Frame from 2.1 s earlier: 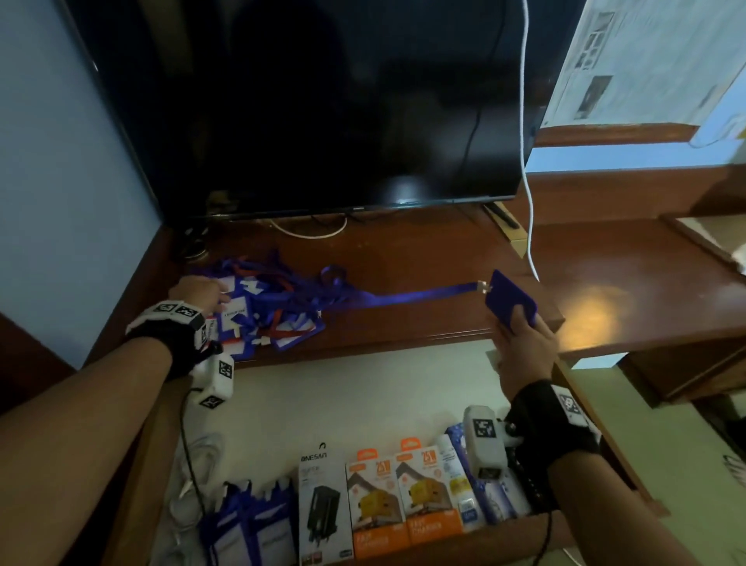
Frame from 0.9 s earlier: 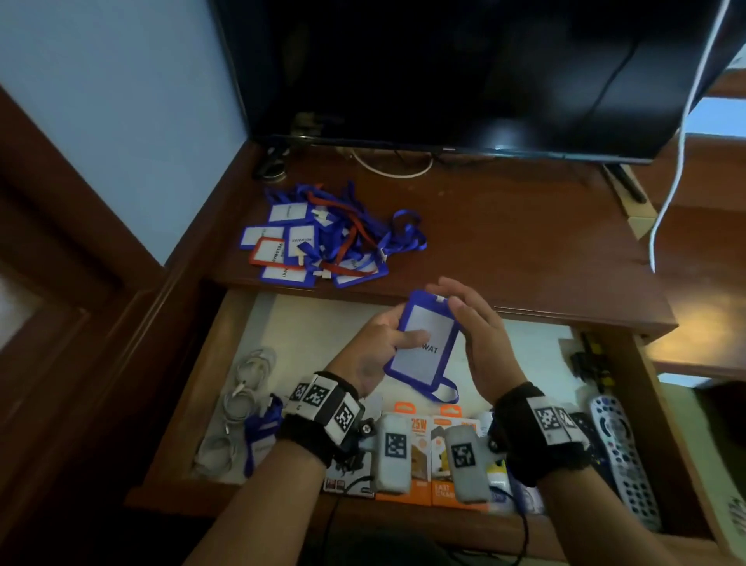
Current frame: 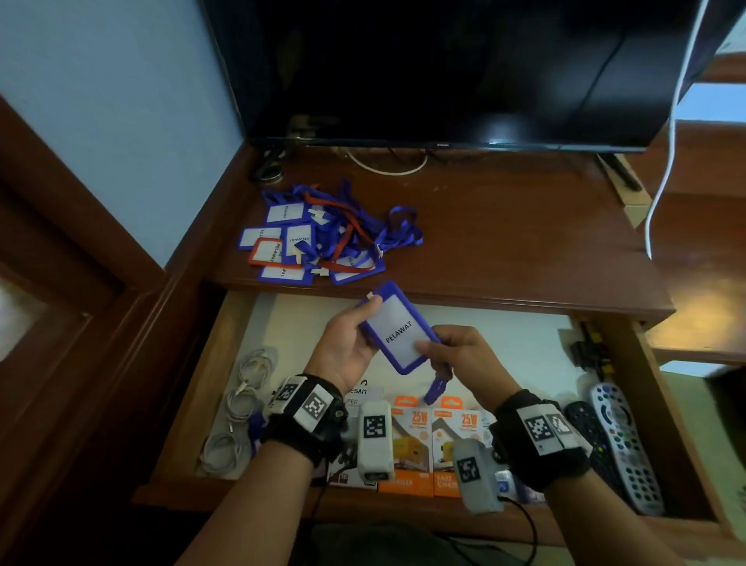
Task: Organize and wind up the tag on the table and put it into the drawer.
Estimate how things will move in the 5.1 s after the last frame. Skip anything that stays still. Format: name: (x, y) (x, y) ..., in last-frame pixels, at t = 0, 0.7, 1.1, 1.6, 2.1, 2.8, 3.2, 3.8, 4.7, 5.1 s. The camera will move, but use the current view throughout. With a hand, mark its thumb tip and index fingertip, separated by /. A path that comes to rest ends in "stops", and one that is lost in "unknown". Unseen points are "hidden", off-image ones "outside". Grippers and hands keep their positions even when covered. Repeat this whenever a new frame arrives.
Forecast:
blue lanyard badge holder: (397, 328) (410, 344) (415, 360) (380, 312) (383, 308) (422, 403) (423, 358) (391, 326) (409, 339) (398, 298)
left hand: (381, 299)/(389, 300) (388, 326)/(368, 318) (392, 354)/(391, 351) (357, 322)/(362, 322) (368, 312)/(365, 315) (410, 390)/(404, 390) (397, 351)/(404, 351) (375, 332)/(381, 336) (385, 332)/(393, 317) (354, 298)/(367, 284)
right hand: (419, 342)/(419, 356) (431, 336)/(437, 347) (429, 331)/(426, 343) (437, 333)/(438, 358) (414, 356)/(420, 375) (442, 327)/(439, 345) (447, 353)/(439, 369) (394, 348)/(399, 384) (386, 338)/(399, 347) (369, 312)/(369, 322)

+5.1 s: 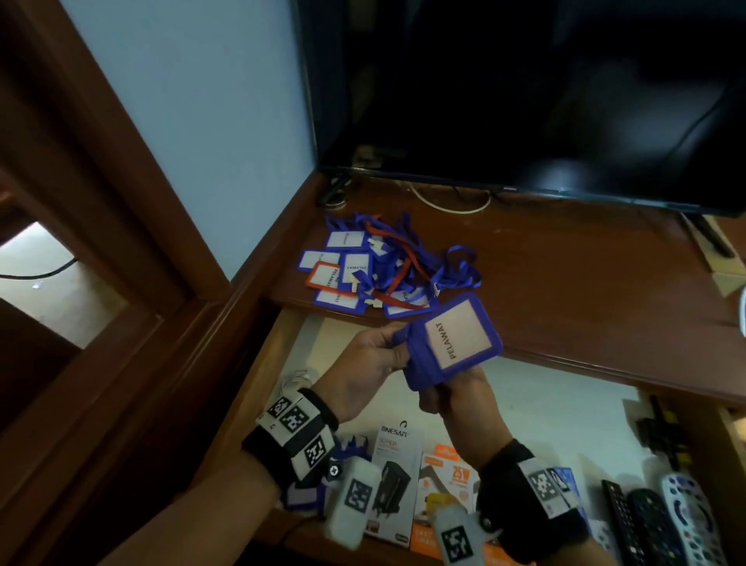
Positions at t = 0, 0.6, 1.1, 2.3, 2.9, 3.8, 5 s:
blue lanyard badge holder: (450, 340) (308, 404) (288, 480) (296, 486) (305, 492) stops
blue lanyard badge holder: (356, 268) (356, 268) (354, 268) (378, 282) (431, 310) (604, 385) (438, 413)
left hand: (419, 344)/(432, 330) (299, 389)/(293, 393) (307, 441)/(305, 439) (319, 464)/(326, 440) (360, 353)/(366, 324) (576, 428)/(572, 351) (443, 429)/(432, 437)
right hand: (430, 359)/(432, 372) (391, 332)/(381, 343) (332, 297)/(341, 273) (385, 267)/(388, 266) (465, 294)/(469, 296) (707, 384)/(699, 389) (529, 438)/(529, 459)

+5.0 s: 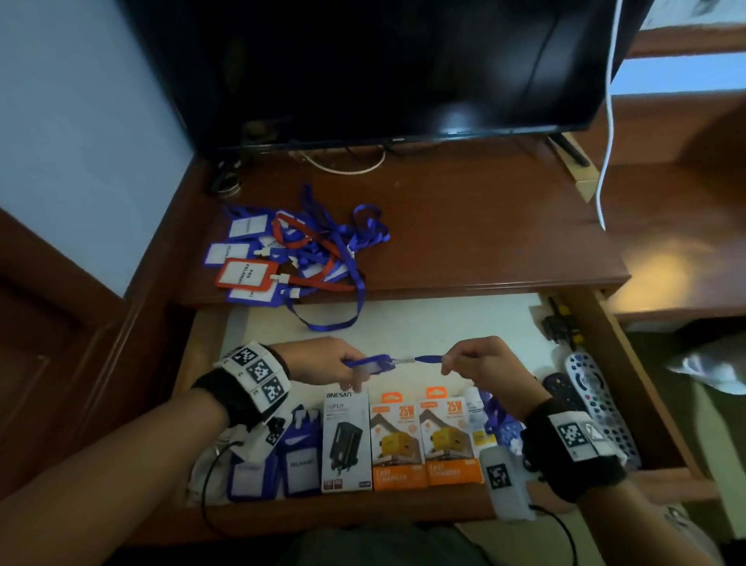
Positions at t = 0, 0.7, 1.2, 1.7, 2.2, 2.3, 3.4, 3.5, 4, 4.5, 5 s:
blue lanyard badge holder: (369, 364) (365, 403) (384, 330) (393, 317) (402, 319) (403, 324) (328, 289) (350, 311) (372, 405) (329, 319) (347, 357)
left hand: (371, 376)/(365, 387) (395, 366)/(401, 364) (360, 295)/(371, 300) (356, 300)/(347, 295) (381, 331)/(380, 334) (386, 343)/(386, 347) (332, 305)/(331, 304) (348, 323)/(350, 324) (345, 402)/(353, 401) (313, 332)/(319, 341) (346, 373)/(330, 380)
right hand: (445, 359)/(446, 377) (406, 307)/(418, 337) (387, 332)/(393, 346) (411, 321)/(412, 335) (422, 312)/(424, 329) (424, 311)/(431, 330) (377, 343)/(415, 361) (368, 332)/(400, 352) (389, 332)/(406, 352) (354, 354)/(360, 375) (346, 372)/(354, 394)

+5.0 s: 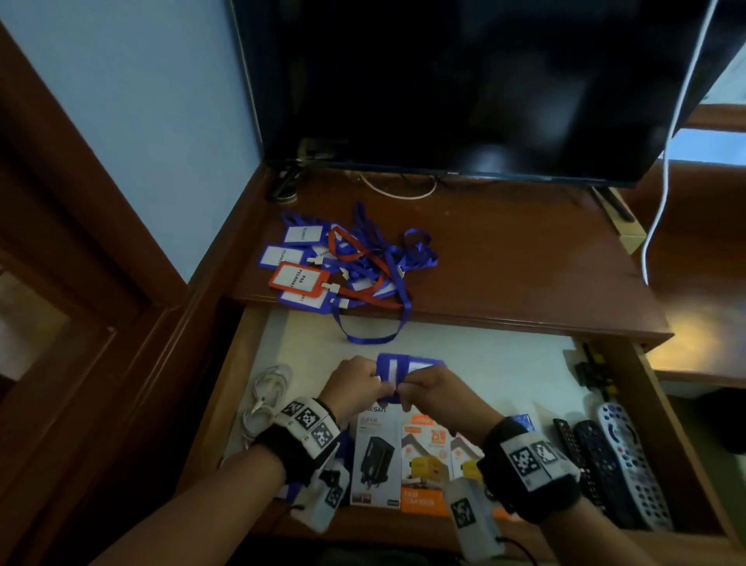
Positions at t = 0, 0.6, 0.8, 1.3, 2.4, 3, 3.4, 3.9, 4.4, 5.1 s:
blue lanyard badge holder: (408, 371) (446, 413) (436, 379) (394, 332) (309, 467) (330, 478) stops
red lanyard badge holder: (298, 279) (298, 279) (298, 279) (298, 279) (287, 278) (305, 290) (329, 296) (334, 355) (335, 358) (328, 345)
left hand: (392, 388)/(378, 392) (411, 408)/(416, 409) (412, 378)/(414, 381) (375, 354)/(388, 348) (293, 442)/(279, 441) (321, 446)/(334, 426) (341, 424)/(344, 403) (315, 379)/(315, 368) (287, 394)/(289, 385) (342, 350)/(332, 329)
right hand: (399, 386)/(408, 409) (434, 379)/(442, 400) (417, 381)/(419, 386) (386, 371)/(391, 381) (302, 304)/(305, 271) (315, 315)/(326, 293) (357, 300)/(365, 307) (372, 312)/(369, 294) (356, 379)/(352, 343) (346, 375)/(341, 332)

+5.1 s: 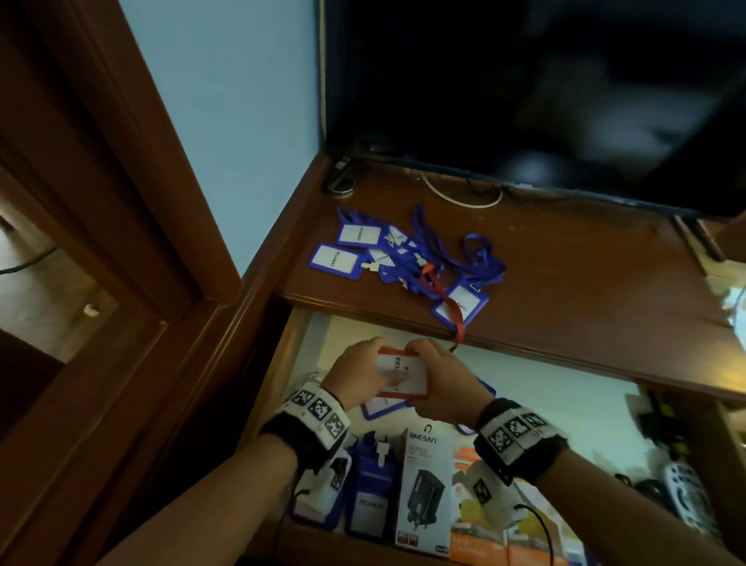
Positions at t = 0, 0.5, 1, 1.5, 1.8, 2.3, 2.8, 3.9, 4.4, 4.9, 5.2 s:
red lanyard badge holder: (400, 373) (395, 303) (454, 309) (576, 363) (596, 365) (612, 405) (588, 473) (588, 467) (537, 334) (602, 465) (615, 440)
left hand: (406, 375)/(393, 348) (369, 286)/(373, 283) (418, 294)/(421, 293) (507, 335)/(509, 335) (522, 336)/(525, 340) (565, 377)/(547, 341) (545, 439)/(539, 418) (514, 433)/(518, 434) (475, 341)/(479, 341) (507, 425)/(511, 433) (563, 416)/(553, 409)
right hand: (407, 403)/(404, 353) (478, 357)/(488, 357) (554, 374)/(565, 371) (609, 362)/(591, 382) (583, 380)/(576, 360) (585, 387)/(567, 381) (547, 436)/(548, 451) (586, 416)/(567, 454) (567, 409)/(579, 446) (582, 386)/(573, 407) (579, 400)/(585, 413)

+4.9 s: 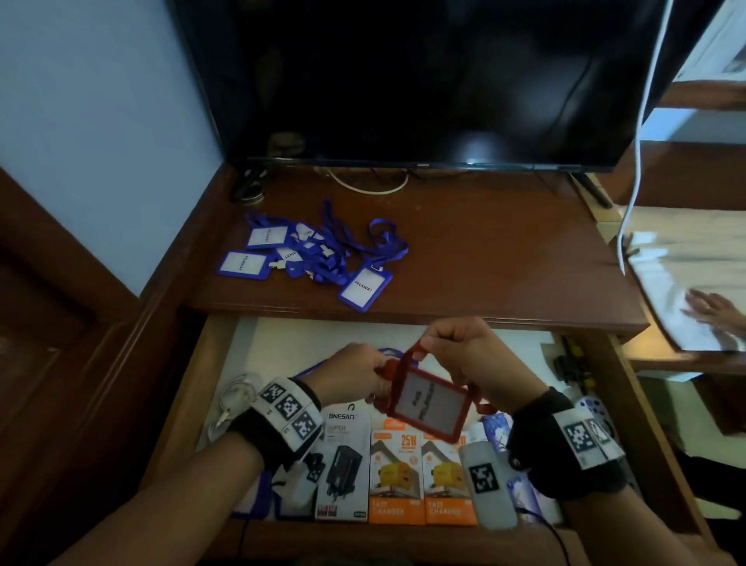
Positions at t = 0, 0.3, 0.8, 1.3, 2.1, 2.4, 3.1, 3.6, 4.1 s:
red lanyard badge holder: (427, 401) (421, 375) (387, 303) (396, 383) (360, 358) (315, 359) (218, 448) (221, 471) (214, 471)
blue lanyard badge holder: (317, 380) (317, 380) (317, 380) (317, 380) hidden hidden (294, 378) (295, 395) (309, 402)
left hand: (388, 387)/(389, 393) (399, 366)/(410, 363) (365, 319)/(370, 322) (376, 372)/(369, 382) (331, 353)/(344, 346) (297, 368)/(316, 365) (242, 429)/(221, 443) (254, 449)/(242, 439) (256, 434)/(253, 419)
right hand: (427, 337)/(422, 358) (435, 351)/(437, 361) (394, 341)/(396, 367) (393, 365)/(399, 381) (365, 374)/(359, 363) (330, 369)/(327, 376) (324, 380)/(330, 366) (328, 401)/(335, 379) (333, 406)/(351, 393)

